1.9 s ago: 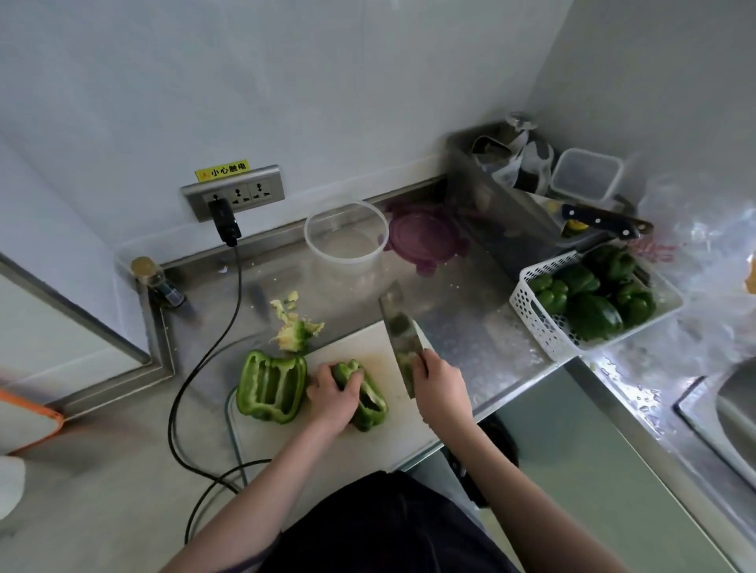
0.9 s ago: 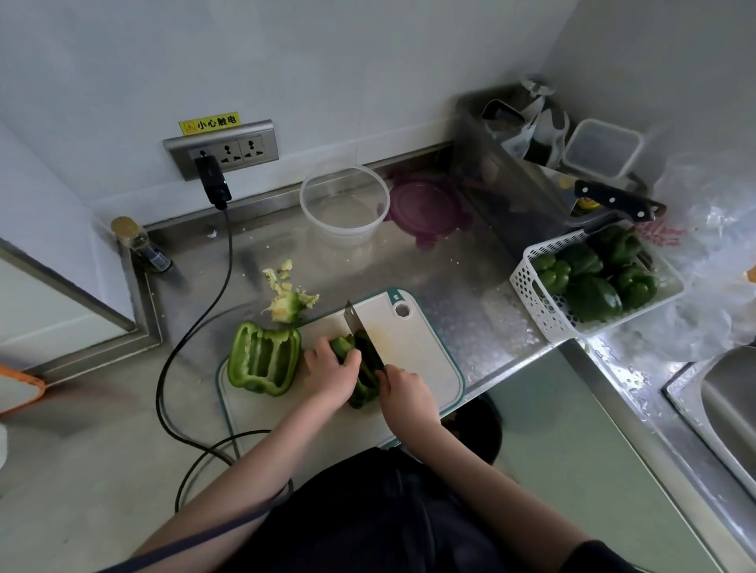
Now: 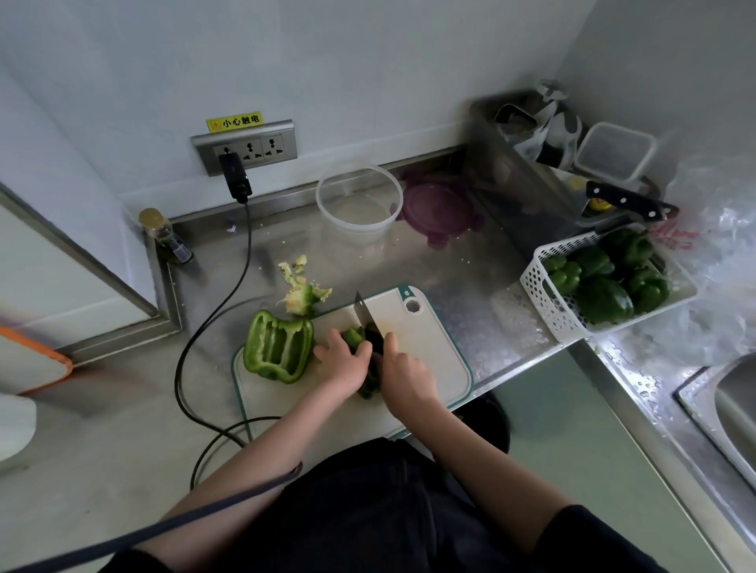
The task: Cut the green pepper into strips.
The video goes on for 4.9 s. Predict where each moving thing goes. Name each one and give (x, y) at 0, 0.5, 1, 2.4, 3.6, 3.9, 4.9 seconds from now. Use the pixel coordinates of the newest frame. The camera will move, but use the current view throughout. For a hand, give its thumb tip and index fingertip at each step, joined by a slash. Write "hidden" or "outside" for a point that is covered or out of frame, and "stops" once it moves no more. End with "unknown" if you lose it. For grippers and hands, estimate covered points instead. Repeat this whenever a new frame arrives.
steel cleaver: (370, 324) (367, 325) (363, 325) (414, 313) (376, 330) (371, 331) (401, 313)
right hand: (392, 365)/(391, 340) (394, 371)/(386, 347) (394, 370)/(384, 345) (423, 326)/(421, 325) (393, 376)/(389, 357) (389, 373)/(386, 351) (434, 347)/(424, 334)

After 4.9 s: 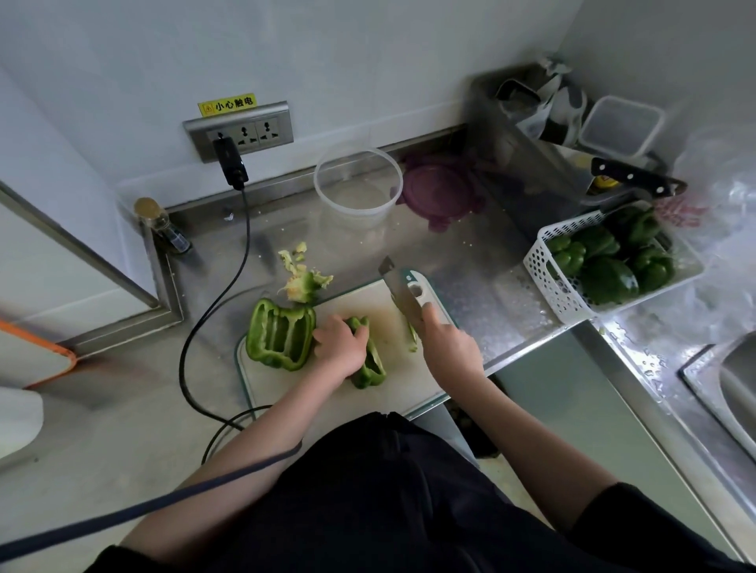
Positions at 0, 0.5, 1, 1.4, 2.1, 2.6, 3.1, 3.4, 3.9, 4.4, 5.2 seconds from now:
steel cleaver: (404, 298) (413, 311) (377, 320) (372, 318) (365, 318) (373, 333) (361, 326) (370, 334) (418, 312) (384, 321) (368, 325)
left hand: (362, 323)/(341, 324) (355, 324)/(339, 323) (353, 325)/(339, 323) (355, 323)/(342, 325) (354, 327)/(342, 323) (350, 324)/(337, 324) (344, 333)/(334, 330) (340, 330)/(334, 331) (347, 324)/(339, 326) (354, 317)/(344, 323) (354, 323)/(344, 328)
right hand: (438, 332)/(428, 319) (425, 327)/(434, 343) (385, 341)/(395, 368) (381, 347)/(388, 373) (375, 342)/(380, 367) (382, 357)/(388, 381) (377, 349)/(384, 366) (385, 360)/(394, 380) (422, 329)/(432, 340) (394, 346)/(403, 343) (397, 368)/(386, 338)

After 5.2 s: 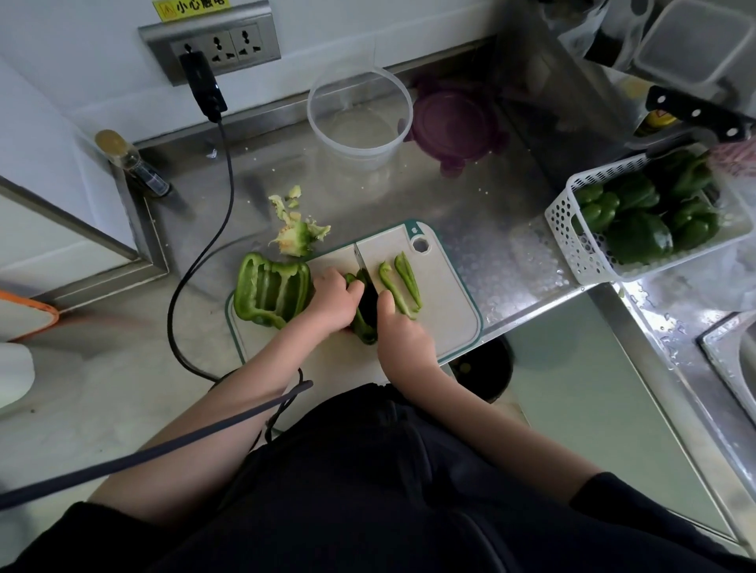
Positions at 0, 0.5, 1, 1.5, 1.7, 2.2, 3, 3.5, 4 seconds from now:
steel cleaver: (367, 284) (368, 276) (368, 274) (357, 278) (353, 272) (430, 247) (372, 279) (366, 273) (365, 270)
green pepper half: (361, 308) (360, 311) (359, 319) (352, 315) (346, 317) (346, 312) stops
left hand: (353, 280)/(342, 285) (342, 282)/(335, 279) (341, 300)/(336, 292) (333, 317)/(308, 286) (340, 326)/(315, 301) (337, 313)/(329, 306) (345, 293)/(332, 286) (340, 291)/(337, 281) (341, 295)/(322, 275)
right hand: (397, 330)/(386, 298) (398, 315)/(393, 284) (387, 306)/(392, 278) (397, 327)/(382, 294) (394, 319)/(380, 292) (441, 264)/(447, 271) (380, 310)/(389, 313) (388, 318)/(384, 307) (381, 304)/(386, 298)

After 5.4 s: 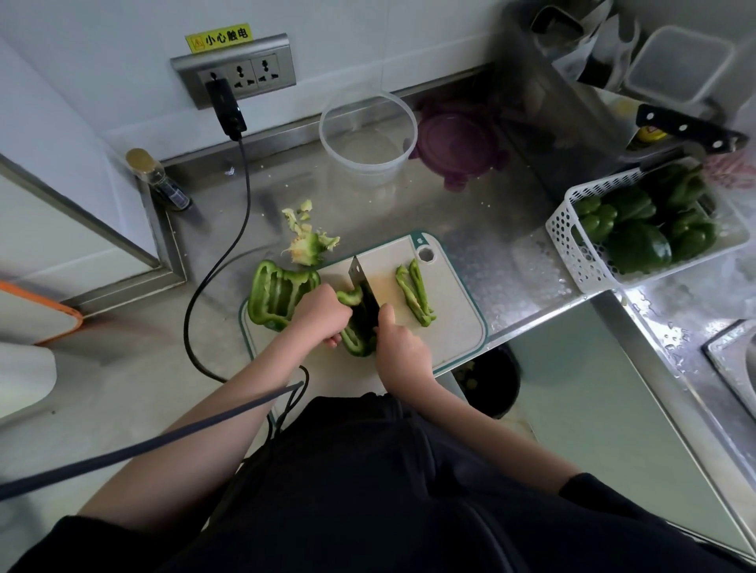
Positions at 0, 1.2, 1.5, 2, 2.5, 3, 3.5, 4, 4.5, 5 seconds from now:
steel cleaver: (365, 292) (372, 285) (363, 284) (353, 285) (419, 269) (393, 280) (392, 277) (399, 283) (379, 287) (369, 287)
green pepper half: (353, 321) (354, 320) (352, 321) (347, 323) (348, 340) (354, 331) (355, 331) (361, 321) (354, 323) (355, 325)
left hand: (340, 311)/(332, 303) (350, 304)/(341, 308) (345, 307)/(339, 311) (346, 308)/(330, 292) (348, 323)/(325, 293) (351, 316)/(334, 302) (351, 315)/(330, 295) (369, 303)/(353, 294) (349, 304)/(333, 296) (343, 306)/(330, 289)
right hand: (395, 341)/(385, 315) (380, 310)/(388, 307) (382, 328)/(382, 316) (387, 339)/(376, 299) (426, 287)/(434, 290) (400, 302)/(406, 301) (399, 305)/(406, 304) (405, 308)/(411, 312) (388, 316)/(396, 320) (378, 321)/(385, 322)

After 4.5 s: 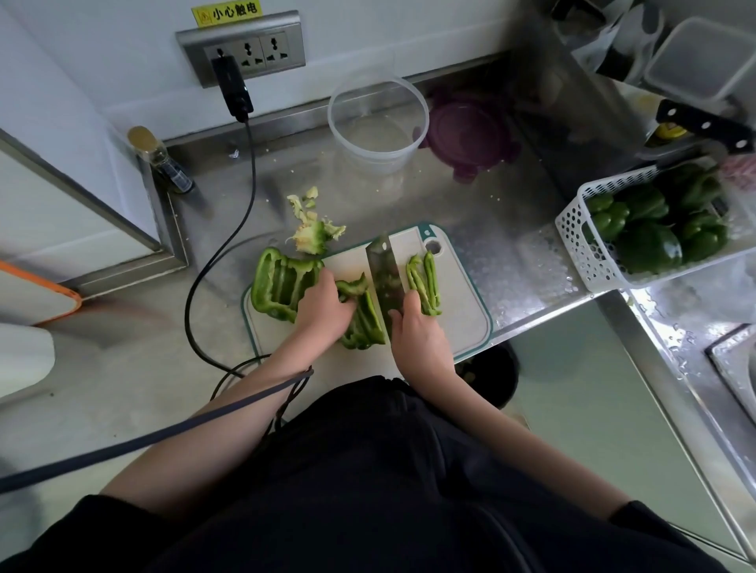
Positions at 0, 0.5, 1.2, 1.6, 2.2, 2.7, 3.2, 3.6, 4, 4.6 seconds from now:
steel cleaver: (386, 279) (376, 279) (369, 277) (381, 274) (402, 264) (389, 292) (406, 281) (419, 280) (392, 282) (385, 271)
green pepper half: (359, 314) (360, 316) (357, 317) (345, 325) (342, 327) (339, 327) (341, 326) (345, 323) (359, 316) (364, 307)
green pepper strips: (424, 282) (424, 282) (424, 282) (424, 282) (424, 282) (424, 282) (424, 282) (440, 273) (430, 281) (430, 281)
left hand: (354, 295)/(338, 287) (348, 296)/(335, 279) (351, 299)/(338, 287) (342, 307)/(327, 293) (345, 304)/(330, 282) (337, 308)/(323, 293) (340, 306)/(320, 289) (342, 302)/(328, 289) (356, 296)/(343, 300) (359, 285)/(350, 281)
right hand: (395, 309)/(402, 313) (384, 313)/(391, 315) (393, 327)/(387, 302) (398, 304)/(401, 290) (436, 294)/(435, 284) (439, 316)/(428, 277) (421, 293)/(423, 304) (433, 300)/(440, 314) (406, 300)/(412, 310) (396, 299)/(403, 307)

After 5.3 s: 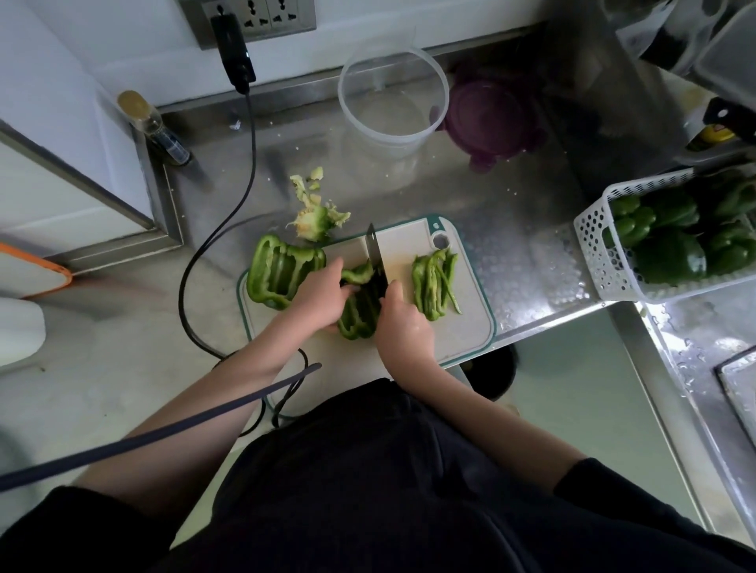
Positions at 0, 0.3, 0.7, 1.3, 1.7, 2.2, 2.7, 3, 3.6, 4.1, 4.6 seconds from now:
steel cleaver: (377, 260) (383, 266) (405, 276) (380, 267) (376, 270) (369, 274) (364, 277) (372, 275) (367, 275) (356, 272) (353, 269)
green pepper half: (359, 301) (345, 321) (358, 303) (356, 304) (358, 305) (354, 306) (351, 310) (350, 305) (347, 306) stops
left hand: (354, 281)/(342, 256) (343, 301)/(333, 279) (356, 283)/(342, 269) (353, 282)/(346, 280) (356, 281)/(347, 272) (353, 286)/(345, 265) (347, 290)/(341, 274) (344, 287)/(325, 266) (341, 287)/(327, 265) (341, 294)/(332, 271) (336, 296)/(333, 274)
right hand: (393, 313)/(390, 298) (395, 295)/(399, 298) (419, 294)/(413, 287) (390, 301)/(398, 307) (396, 320)/(393, 308) (396, 326)/(387, 293) (397, 325)/(385, 299) (388, 307)/(396, 309) (385, 309)/(393, 310) (390, 321)/(382, 297) (391, 318)/(380, 297)

